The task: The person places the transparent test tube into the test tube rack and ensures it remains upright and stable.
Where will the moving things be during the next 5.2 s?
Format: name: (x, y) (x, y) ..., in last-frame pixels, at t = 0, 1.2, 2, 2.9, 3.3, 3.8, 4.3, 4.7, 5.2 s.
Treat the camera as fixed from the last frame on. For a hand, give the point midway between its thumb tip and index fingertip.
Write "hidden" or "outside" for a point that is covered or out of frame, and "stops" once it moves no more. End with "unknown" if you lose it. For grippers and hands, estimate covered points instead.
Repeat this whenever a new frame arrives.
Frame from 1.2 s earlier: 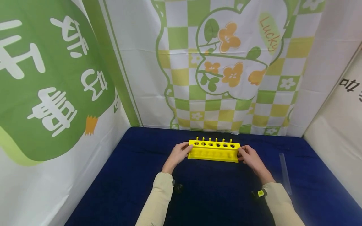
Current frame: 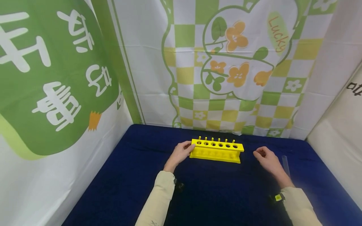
right hand: (248, 151) (268, 155) (275, 158) (279, 164) (279, 165) (278, 166) (279, 165) (280, 161) (278, 155)

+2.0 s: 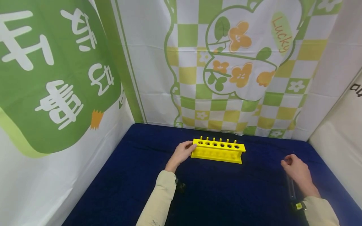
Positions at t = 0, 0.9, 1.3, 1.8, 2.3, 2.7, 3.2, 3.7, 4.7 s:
transparent test tube: (290, 180) (290, 180) (289, 177) (288, 178) (288, 177) (290, 173) (287, 167) (284, 162) (276, 152)
right hand: (277, 159) (281, 165) (281, 165) (280, 167) (280, 166) (282, 162) (280, 156) (277, 151) (271, 142)

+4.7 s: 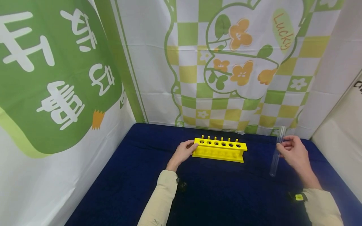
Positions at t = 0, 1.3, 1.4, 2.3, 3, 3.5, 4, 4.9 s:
transparent test tube: (278, 151) (268, 137) (267, 137) (257, 132) (251, 127) (248, 128) (248, 129) (243, 133)
right hand: (273, 141) (265, 129) (265, 128) (256, 124) (249, 122) (247, 121) (245, 122) (241, 126)

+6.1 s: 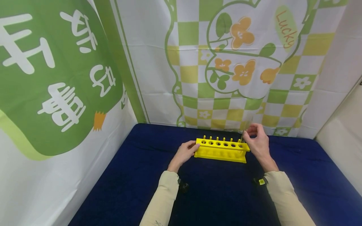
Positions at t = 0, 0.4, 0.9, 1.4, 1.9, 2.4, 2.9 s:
right hand: (241, 129) (241, 129) (240, 131) (239, 133) (238, 136) stops

